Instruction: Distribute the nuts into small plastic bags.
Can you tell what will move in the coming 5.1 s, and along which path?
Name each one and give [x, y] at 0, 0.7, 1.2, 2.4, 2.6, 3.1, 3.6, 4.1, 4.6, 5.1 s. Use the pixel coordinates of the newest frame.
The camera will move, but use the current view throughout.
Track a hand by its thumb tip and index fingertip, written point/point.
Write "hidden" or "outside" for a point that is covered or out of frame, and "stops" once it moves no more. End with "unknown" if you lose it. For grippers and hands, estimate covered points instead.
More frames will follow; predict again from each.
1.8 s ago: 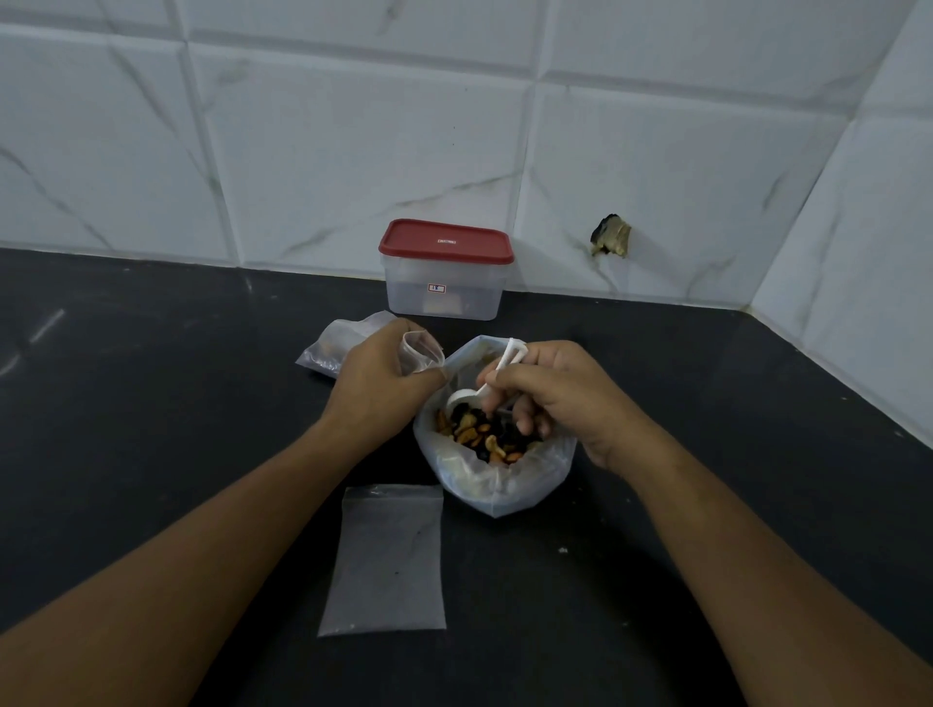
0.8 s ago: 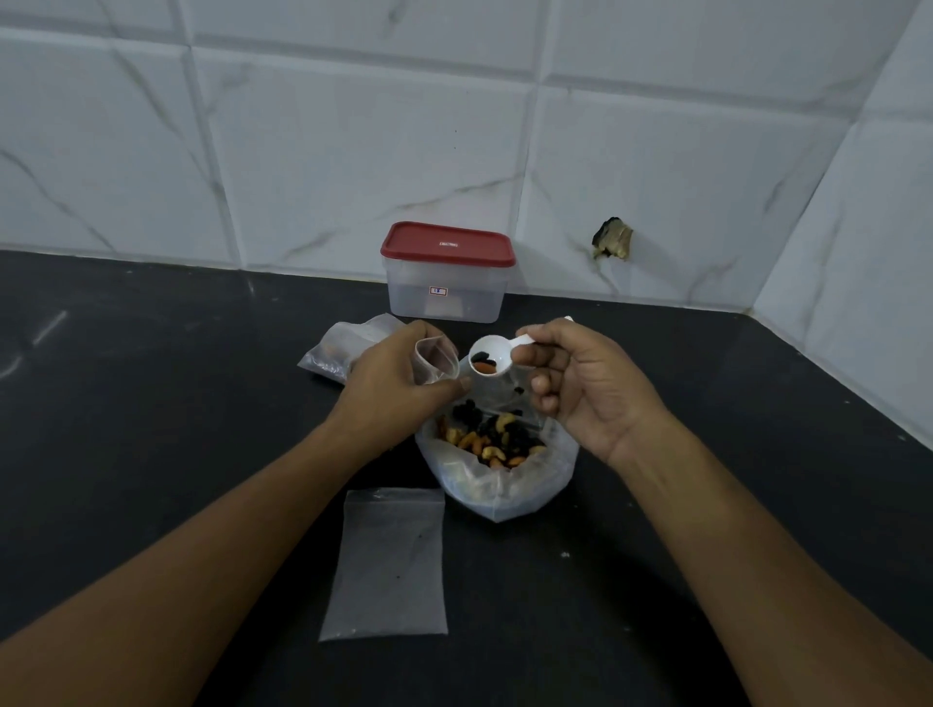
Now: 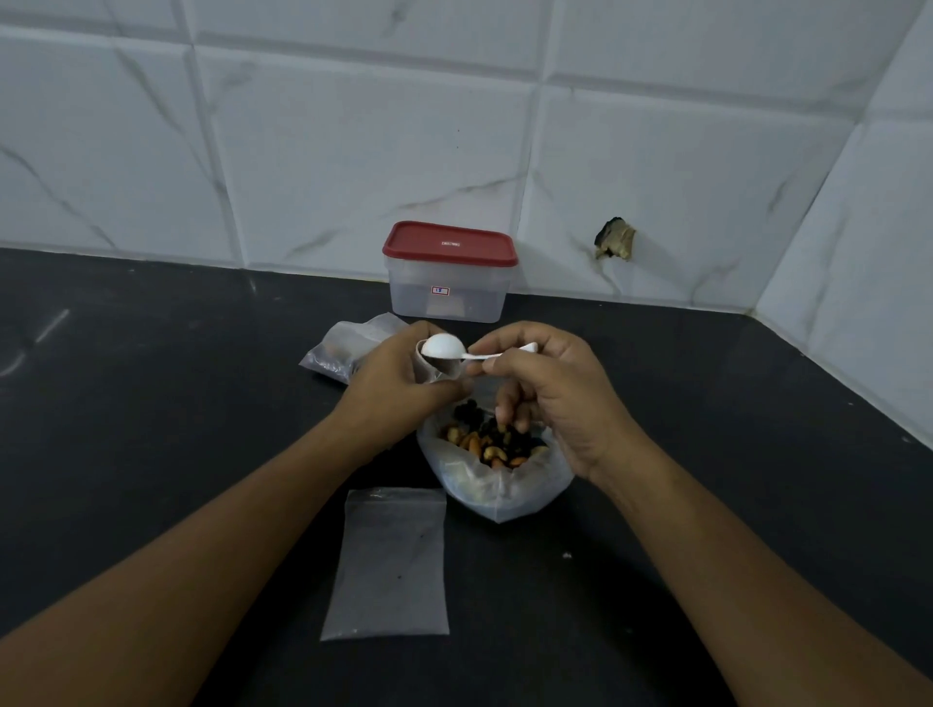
white plastic measuring spoon: [469, 354] [533, 372] [514, 389] [506, 398] [512, 381] [469, 359] [458, 365] [512, 339] [519, 411] [500, 419]
small clear zip bag: [433, 370] [432, 366] [433, 366] [433, 366] [433, 366] [433, 372] [431, 370] [431, 362] [420, 347] [414, 379]
left hand: [476, 379]/[460, 354] [458, 380]/[454, 355] [456, 379]/[452, 354] [456, 383]/[452, 354] [459, 380]/[453, 354] [477, 376]/[460, 356] [469, 378]/[455, 355] [477, 375]/[455, 351] [465, 327]/[444, 339] [415, 324]/[429, 348]
right hand: [488, 365]/[475, 358] [542, 358]/[537, 368] [514, 374]/[507, 383] [514, 377]/[506, 389] [524, 360]/[515, 368] [488, 360]/[479, 353] [477, 374]/[463, 366] [533, 336]/[522, 333] [524, 382]/[542, 395] [519, 333]/[535, 355]

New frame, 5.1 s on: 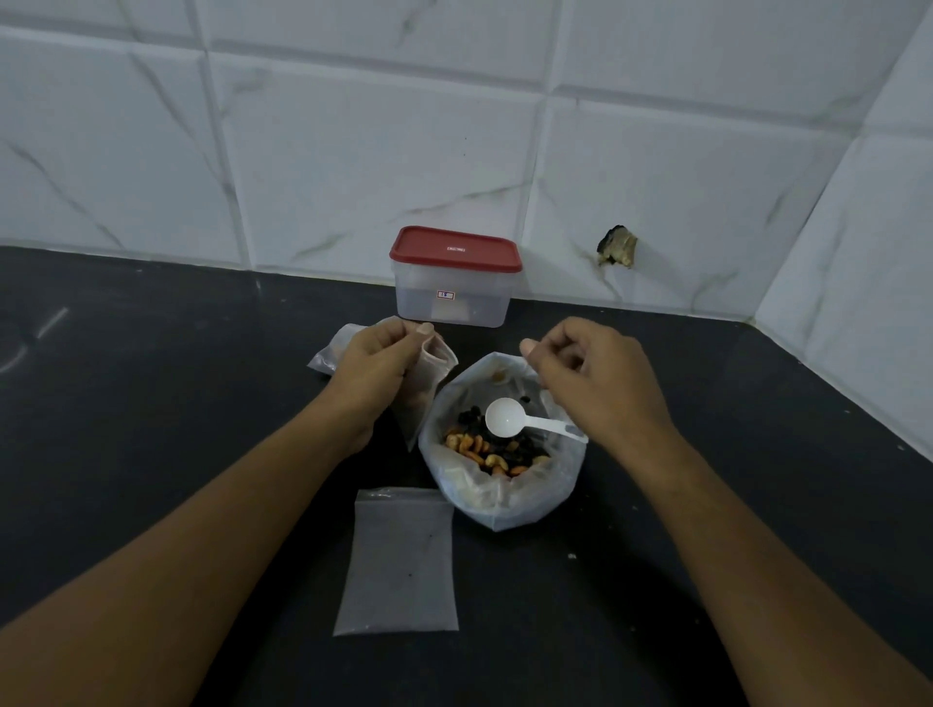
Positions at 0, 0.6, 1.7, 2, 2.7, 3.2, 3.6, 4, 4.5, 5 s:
small clear zip bag: [421, 382] [406, 344] [432, 328] [431, 320] [438, 329] [441, 324] [481, 364] [529, 338] [521, 331] [484, 360]
left hand: [423, 328]/[436, 352] [385, 279]/[398, 295] [424, 292]/[425, 306] [415, 284]/[416, 297] [422, 290]/[427, 298] [421, 291]/[421, 305] [465, 326]/[470, 342] [484, 365]/[483, 352] [468, 342]/[475, 321] [460, 325]/[463, 327]
right hand: [525, 338]/[541, 359] [437, 322]/[435, 331] [462, 317]/[461, 321] [450, 376]/[454, 363] [457, 383]/[464, 386] [486, 375]/[486, 384] [500, 339]/[498, 338] [549, 312]/[550, 317] [550, 310]/[551, 319] [510, 330]/[512, 327]

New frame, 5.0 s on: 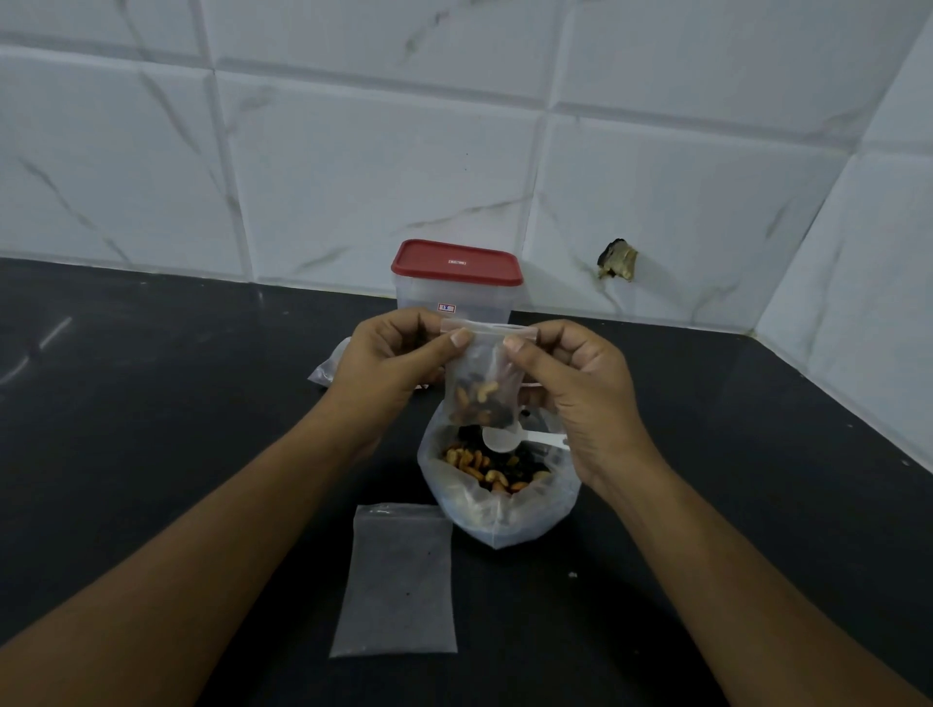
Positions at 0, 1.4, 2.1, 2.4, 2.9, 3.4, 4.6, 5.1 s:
small clear zip bag: [484, 375] [482, 390] [489, 395] [481, 380] [483, 372] [492, 401] [492, 371] [484, 386]
left hand: [460, 339]/[463, 342] [473, 355]/[476, 352] [474, 355]/[476, 354] [467, 349]/[470, 346] [458, 337]/[457, 337] [477, 355]/[478, 355] [462, 329]/[471, 341] [473, 352]/[472, 353]
right hand: [510, 345]/[512, 342] [505, 352]/[501, 353] [500, 358]/[501, 357] [510, 351]/[515, 348] [517, 345]/[520, 344] [497, 360]/[494, 354] [509, 349]/[508, 349] [501, 355]/[501, 358]

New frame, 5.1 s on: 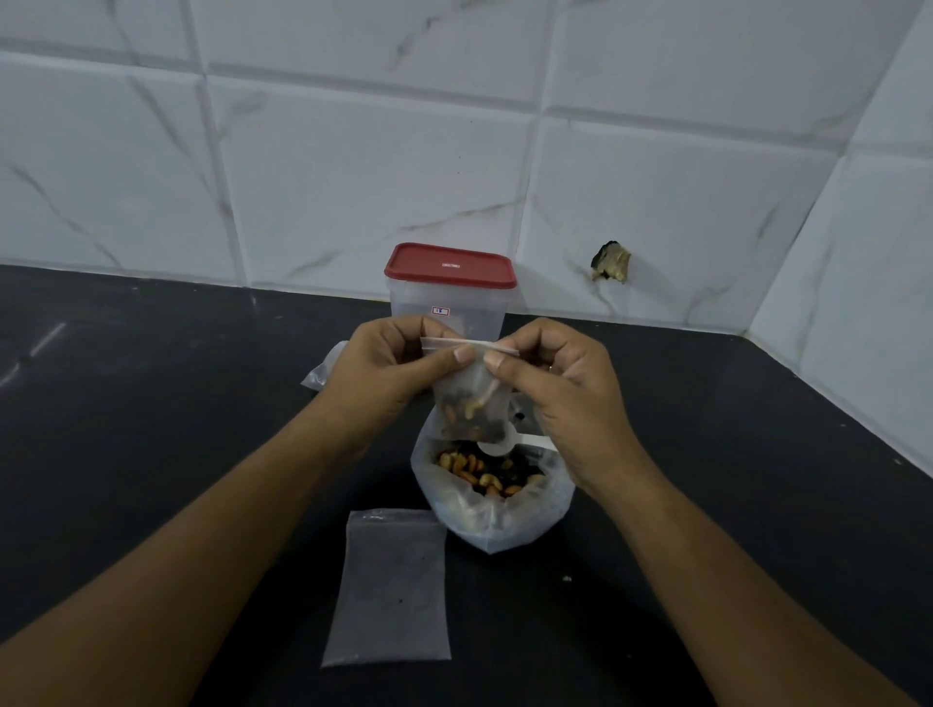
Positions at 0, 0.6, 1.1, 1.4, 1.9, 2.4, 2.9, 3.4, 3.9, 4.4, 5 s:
small clear zip bag: [472, 392] [459, 371] [357, 367] [357, 370] [355, 375] [341, 363] stops
small clear zip bag: [391, 587] [391, 587] [391, 587] [391, 587] [377, 575] [444, 377] [448, 362] [455, 350] [461, 345] [469, 355] [459, 365]
left hand: [465, 356]/[465, 357] [424, 319]/[436, 326] [332, 336]/[361, 332] [368, 366]/[359, 318] [358, 364]/[363, 324] [376, 291]/[380, 298] [470, 355]/[461, 369] [461, 356]/[458, 370] [465, 356]/[457, 373] [477, 376]/[468, 389] [466, 401]/[477, 317]
right hand: [494, 359]/[494, 361] [520, 343]/[498, 339] [413, 438]/[407, 430] [384, 511]/[387, 484] [384, 495]/[389, 502] [500, 376]/[500, 387] [479, 373]/[470, 360] [472, 374]/[472, 371] [490, 365]/[484, 381] [506, 381]/[483, 373] [487, 359]/[488, 370]

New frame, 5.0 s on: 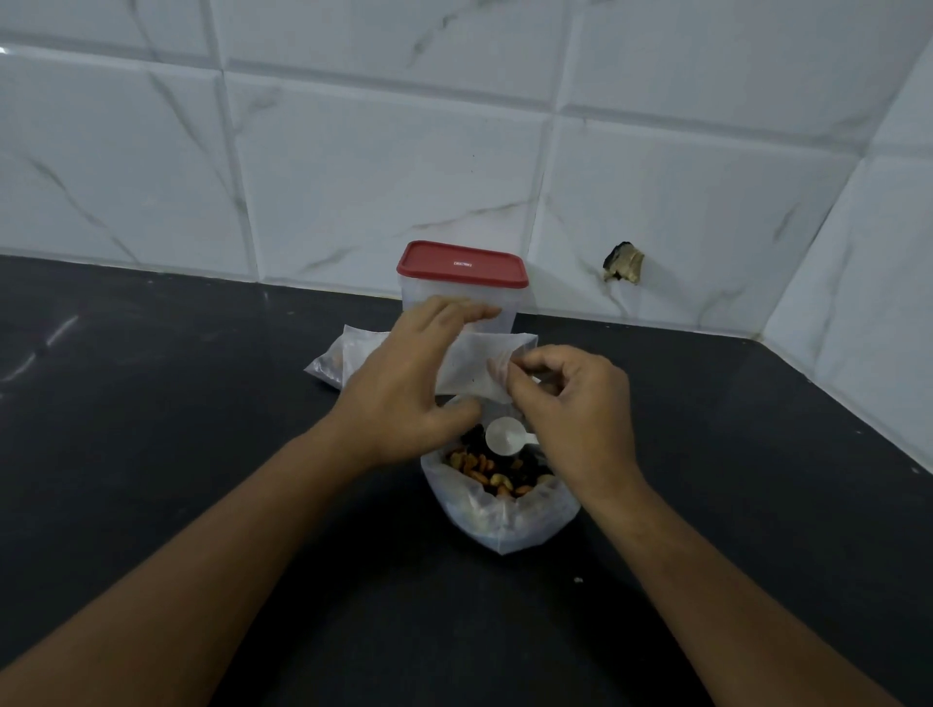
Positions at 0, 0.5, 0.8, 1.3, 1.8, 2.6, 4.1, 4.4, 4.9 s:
white plastic measuring spoon: [519, 437] [519, 437] [519, 437] [519, 437] [519, 437] [545, 402] [502, 424] stops
small clear zip bag: [474, 363] [467, 381] [469, 386] [468, 390] [450, 371] [447, 383] stops
left hand: [479, 400]/[491, 316] [511, 419]/[500, 347] [514, 426]/[505, 351] [515, 430]/[509, 359] [500, 382]/[474, 353] [479, 395]/[466, 366] [460, 392]/[458, 362] stops
right hand: [501, 358]/[502, 369] [486, 382]/[478, 373] [487, 386]/[480, 376] [488, 385]/[480, 382] [528, 362]/[538, 362] [546, 399]/[544, 393] [507, 424]/[494, 418] [504, 428]/[489, 423] [502, 419]/[498, 406]

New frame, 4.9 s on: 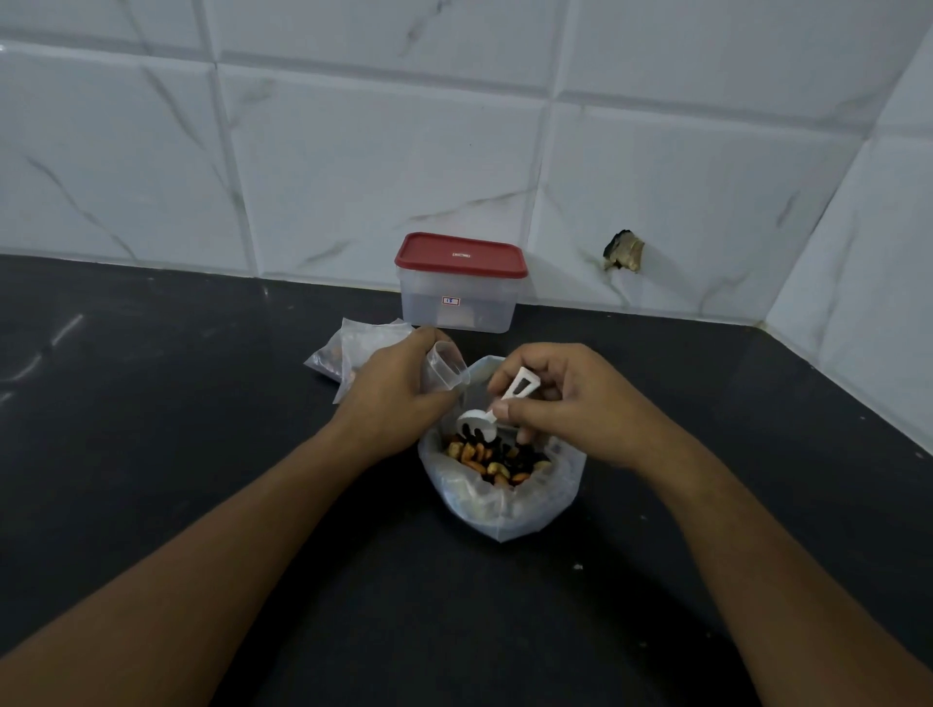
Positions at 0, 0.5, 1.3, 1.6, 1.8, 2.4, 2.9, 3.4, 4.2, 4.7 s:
white plastic measuring spoon: [494, 411] [510, 420] [509, 421] [508, 420] [514, 408] [515, 344] [465, 363] [527, 322] [540, 397] [519, 386]
small clear zip bag: [442, 369] [445, 370] [448, 373] [448, 374] [446, 371] [458, 379] [444, 363] [443, 359] [447, 372] [448, 371]
left hand: [460, 383]/[456, 354] [462, 384]/[459, 354] [466, 387]/[464, 355] [468, 386]/[464, 356] [473, 384]/[464, 354] [493, 395]/[478, 357] [488, 376]/[468, 355] [483, 373]/[468, 349] [474, 386]/[466, 358] [477, 382]/[466, 358]
right hand: [500, 409]/[496, 396] [521, 406]/[514, 412] [510, 403]/[510, 407] [509, 399]/[508, 392] [519, 384]/[521, 371] [539, 338]/[542, 330] [493, 371]/[477, 359] [554, 319]/[548, 315] [538, 382]/[533, 377] [530, 372]/[523, 365]

